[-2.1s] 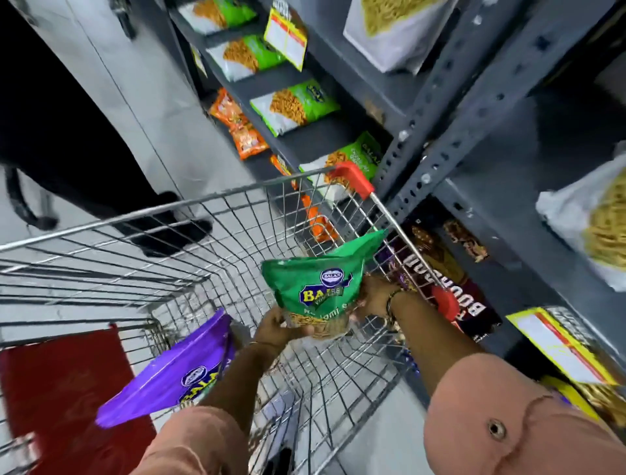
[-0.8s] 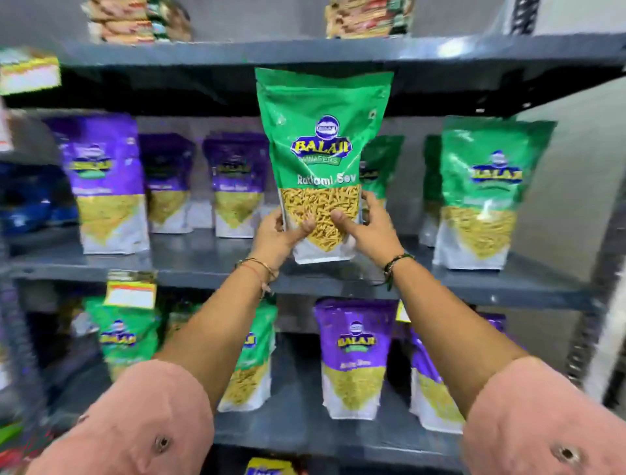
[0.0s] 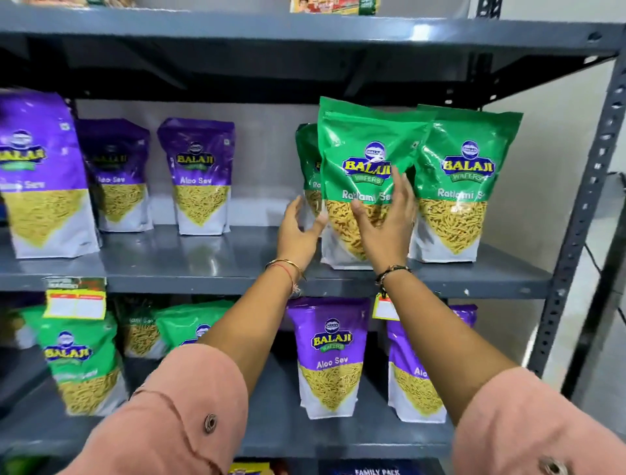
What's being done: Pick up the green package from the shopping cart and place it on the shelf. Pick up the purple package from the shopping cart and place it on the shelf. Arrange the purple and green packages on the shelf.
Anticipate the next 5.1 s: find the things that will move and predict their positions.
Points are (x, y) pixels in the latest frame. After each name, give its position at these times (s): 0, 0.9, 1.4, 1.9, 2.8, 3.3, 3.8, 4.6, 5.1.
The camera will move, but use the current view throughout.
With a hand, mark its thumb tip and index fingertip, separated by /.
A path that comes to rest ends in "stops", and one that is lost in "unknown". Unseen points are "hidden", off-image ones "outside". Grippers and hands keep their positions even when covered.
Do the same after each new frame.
purple Balaji Aloo Sev package: outside outside outside outside outside (142, 174) (167, 188) stops
left hand: (327, 214)/(302, 198) outside outside outside outside (122, 216)/(130, 212) (151, 229)/(155, 225) (72, 231)/outside (72, 235)/outside
right hand: (353, 198)/(395, 169) outside outside outside outside (148, 221)/(170, 214) (168, 234)/(198, 218) (144, 242)/(164, 187) (145, 238)/(183, 190)

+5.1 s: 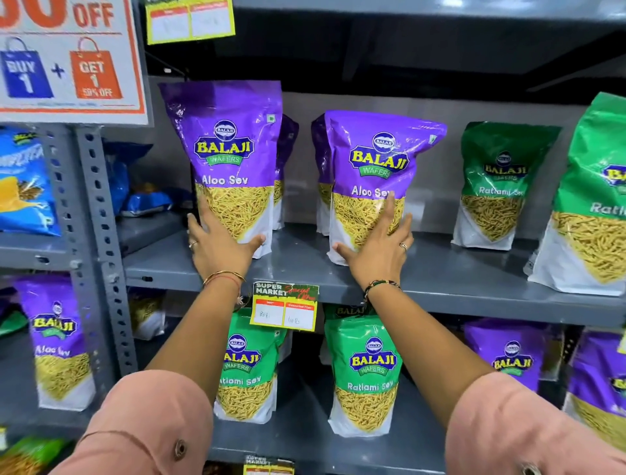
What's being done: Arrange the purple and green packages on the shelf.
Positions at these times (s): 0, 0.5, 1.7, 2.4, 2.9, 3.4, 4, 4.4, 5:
green Balaji Ratlami Sev package: (599, 198) (599, 198) (594, 198) (551, 194) (559, 193) (566, 195) stops
left hand: (263, 237)/(199, 194) (263, 238)/(200, 195) outside/(597, 206) (591, 260)/(548, 204) (595, 261)/(550, 204) (596, 239)/(525, 202) (366, 239)/(308, 203) (364, 243)/(328, 206) (362, 225)/(319, 194)
right hand: (337, 243)/(393, 194) (340, 244)/(390, 195) outside outside outside outside (381, 244)/(404, 209) (374, 239)/(394, 211) (380, 231)/(403, 204)

